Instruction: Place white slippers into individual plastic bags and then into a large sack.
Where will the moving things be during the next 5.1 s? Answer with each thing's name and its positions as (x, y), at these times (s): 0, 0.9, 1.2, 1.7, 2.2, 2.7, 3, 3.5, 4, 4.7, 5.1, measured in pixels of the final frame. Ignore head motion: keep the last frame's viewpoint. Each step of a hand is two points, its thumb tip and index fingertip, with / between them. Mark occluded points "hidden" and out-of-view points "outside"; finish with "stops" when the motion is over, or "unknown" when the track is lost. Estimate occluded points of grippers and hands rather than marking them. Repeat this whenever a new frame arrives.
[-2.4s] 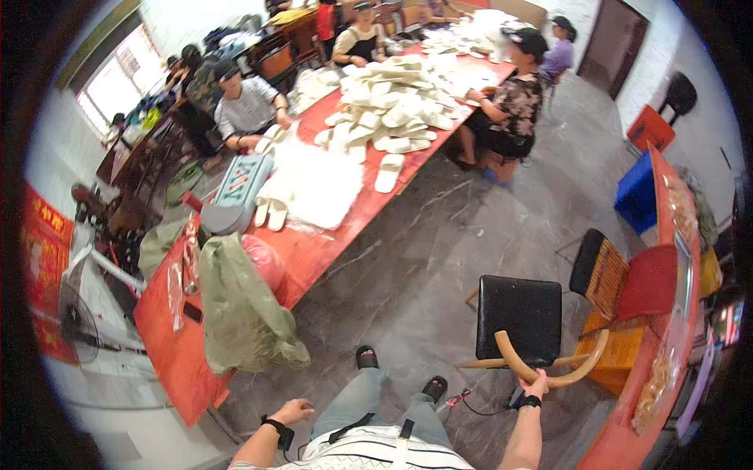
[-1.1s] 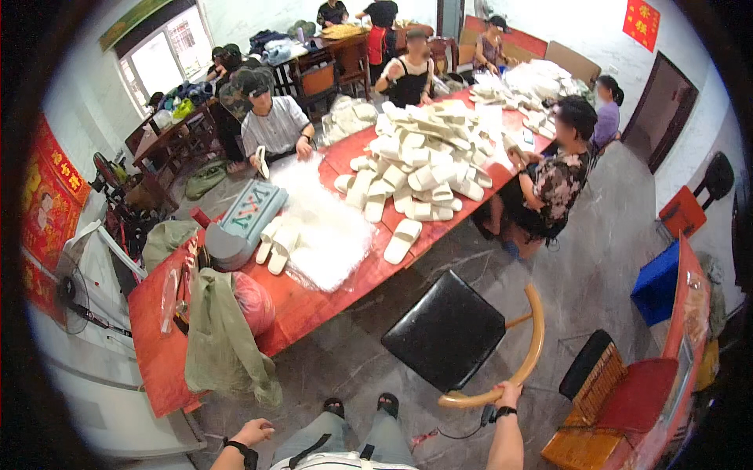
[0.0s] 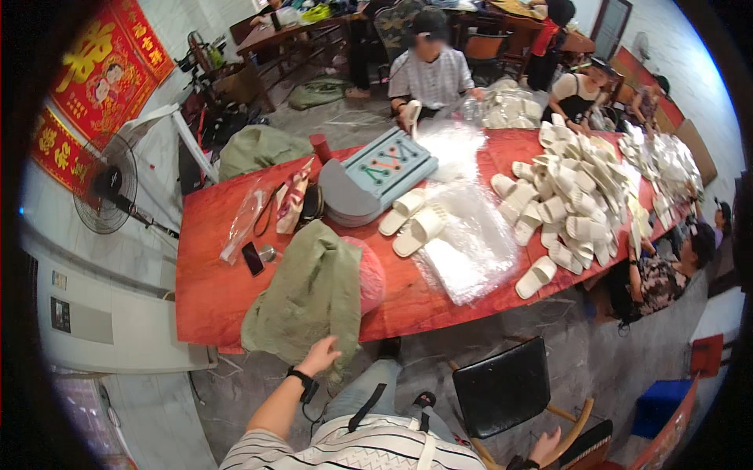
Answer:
green woven sack: (306, 296) (309, 313) (315, 364) (322, 444) (334, 431) (349, 421) (321, 424) (299, 422) (285, 431) (317, 421) (295, 439)
left hand: (340, 355)/(337, 340) (339, 337)/(332, 321) (295, 413)/(290, 397) outside (359, 452)/(346, 441) (234, 427)/(238, 421) (171, 424)/(172, 415) (172, 458)/(173, 453) (180, 459)/(182, 450) (263, 427)/(263, 415) (248, 463)/(250, 451)
right hand: (545, 434)/(564, 424) (393, 368)/(376, 338) (365, 415)/(348, 400) (300, 447)/(293, 447) (300, 431)/(283, 430) (446, 379)/(437, 373) (431, 380)/(427, 369) (377, 387)/(355, 358) (379, 380)/(370, 386) (338, 449)/(338, 410) (334, 456)/(326, 450)

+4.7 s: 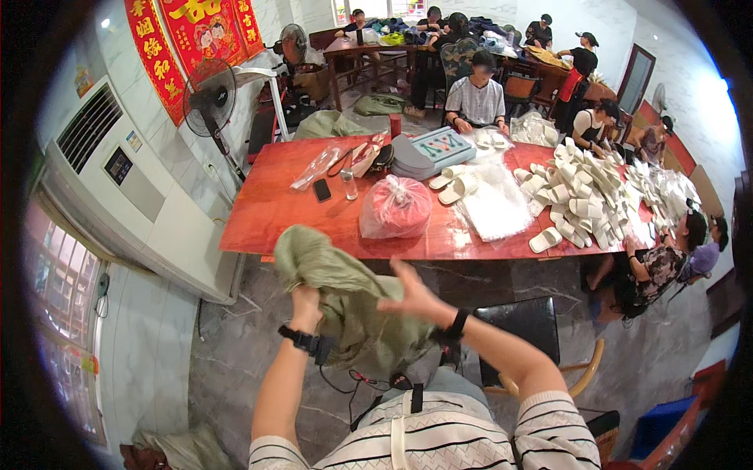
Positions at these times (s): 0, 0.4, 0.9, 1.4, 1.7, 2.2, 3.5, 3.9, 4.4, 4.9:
green woven sack: (353, 305) (320, 329) (349, 345) (392, 310) (401, 291) (415, 291) (409, 274) (425, 269) (413, 293) (416, 283)
red roll in a knotted clear bag: (397, 208) (397, 208) (397, 208) (397, 208) (397, 208) (400, 205) (404, 182) (403, 207) stops
left hand: (316, 267)/(317, 264) (270, 323)/(273, 321) (236, 330)/(237, 321) (325, 283)/(313, 291) (334, 268)/(325, 273) (374, 231)/(380, 247) (374, 197)/(379, 200) (397, 236)/(400, 238) (390, 282)/(379, 290) (382, 260)/(385, 265)
right hand: (379, 305)/(393, 258) (361, 340)/(352, 338) (456, 292)/(435, 283) (461, 260)/(459, 266) (455, 261)/(454, 263) (447, 266)/(447, 266) (428, 218)/(425, 219) (442, 229)/(432, 224) (415, 249)/(410, 237) (414, 240)/(414, 240)

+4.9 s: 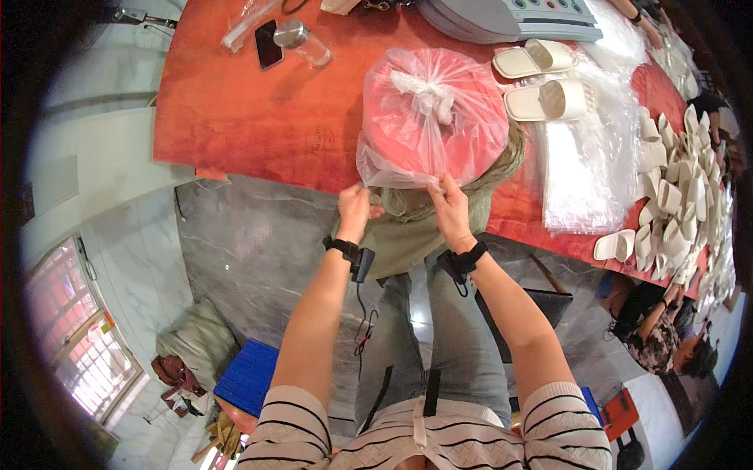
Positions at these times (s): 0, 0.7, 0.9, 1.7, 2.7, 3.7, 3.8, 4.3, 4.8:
green woven sack: (418, 229) (385, 232) (377, 231) (394, 218) (376, 241) (409, 207) stops
left hand: (369, 186)/(373, 195) (335, 82)/(336, 92) (341, 84)/(339, 93) (395, 278)/(403, 249) (293, 347)/(306, 334) (376, 305)/(387, 287) (372, 306)/(384, 288) (538, 383)/(565, 374) (638, 388)/(644, 375)
right hand: (429, 183)/(432, 179) (424, 193)/(426, 195) (401, 199)/(403, 197) (442, 282)/(437, 273) (471, 276)/(464, 256) (470, 347)/(476, 336) (519, 375)/(532, 366) unknown

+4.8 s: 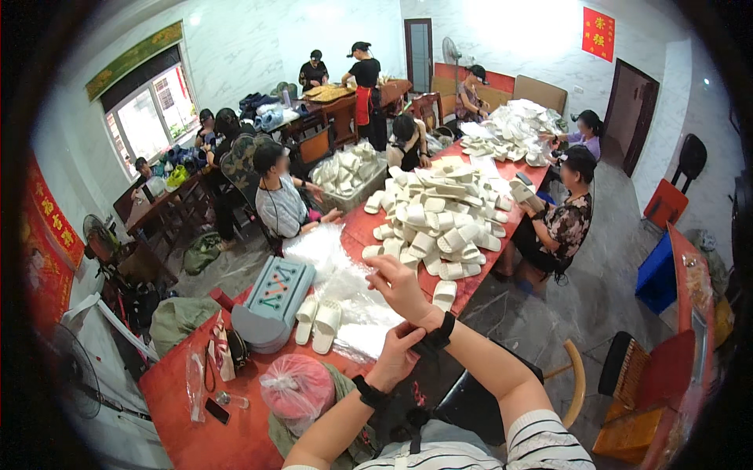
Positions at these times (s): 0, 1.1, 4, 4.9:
left hand: (423, 330)/(426, 321) outside (489, 466)/outside (394, 377)/(382, 369)
right hand: (370, 278)/(368, 264) (505, 433)/(490, 430) (566, 331)/(564, 338) (457, 353)/(454, 349)

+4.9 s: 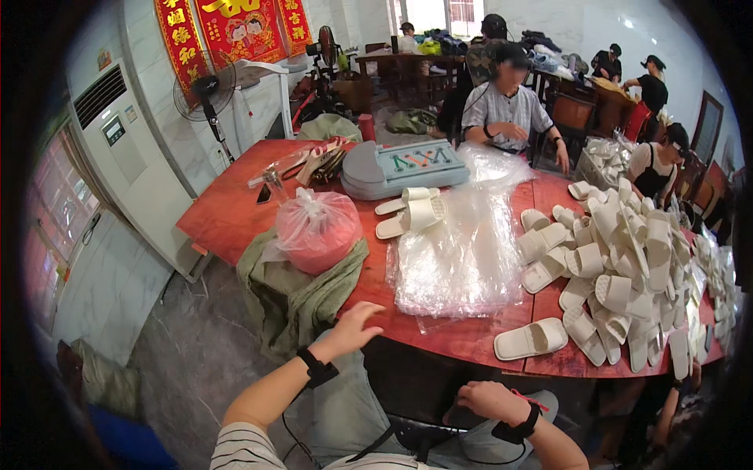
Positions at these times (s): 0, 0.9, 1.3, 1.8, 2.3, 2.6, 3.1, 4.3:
green woven sack: (294, 294) (286, 320) (301, 309) (301, 303) stops
pair of white slippers: hidden hidden hidden (655, 259) (649, 244) (643, 228) (635, 214) (523, 329)
left hand: (380, 330)/(384, 308) (344, 364)/(335, 351) (312, 375)/(315, 357) (292, 376)/(292, 369) (428, 311)/(435, 295) (417, 315)/(434, 288) (435, 319)/(446, 291) (413, 310)/(427, 290)
right hand: (459, 404)/(465, 397) (358, 390)/(336, 366) (347, 324)/(339, 313) (459, 360)/(451, 334) (629, 265)/(634, 252) (636, 243)/(640, 218) (637, 230)/(638, 216) (532, 343)/(541, 325)

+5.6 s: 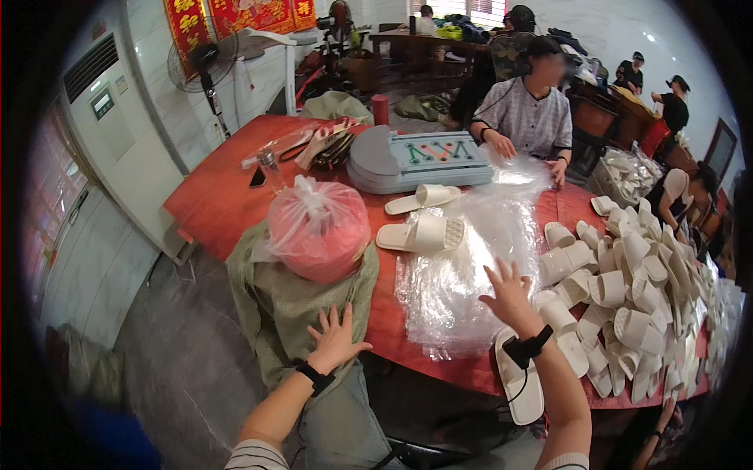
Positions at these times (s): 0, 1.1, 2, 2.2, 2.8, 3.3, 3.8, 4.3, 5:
pair of white slippers: (539, 355) (542, 355) (559, 354) (563, 368) (496, 398) (501, 389) (512, 403) (498, 383) (490, 376)
clear plastic bag: (461, 276) (461, 276) (471, 282) (475, 278) (474, 280) (467, 278) (470, 289) (473, 284) (472, 275)
left hand: (369, 347)/(346, 306) (434, 350)/(447, 341) (442, 310)/(454, 294) (443, 304)/(464, 285) (441, 324)/(459, 303) (427, 319)/(440, 313) (447, 334)/(457, 324) (455, 338)/(465, 330) (450, 331)/(439, 310)
right hand: (481, 301)/(489, 267) (548, 368)/(546, 357) (563, 369)/(566, 348) (566, 390)/(570, 368) (503, 409)/(498, 396) (508, 406)/(504, 390) (512, 420)/(511, 404) (502, 389)/(500, 380) (496, 377)/(494, 366)

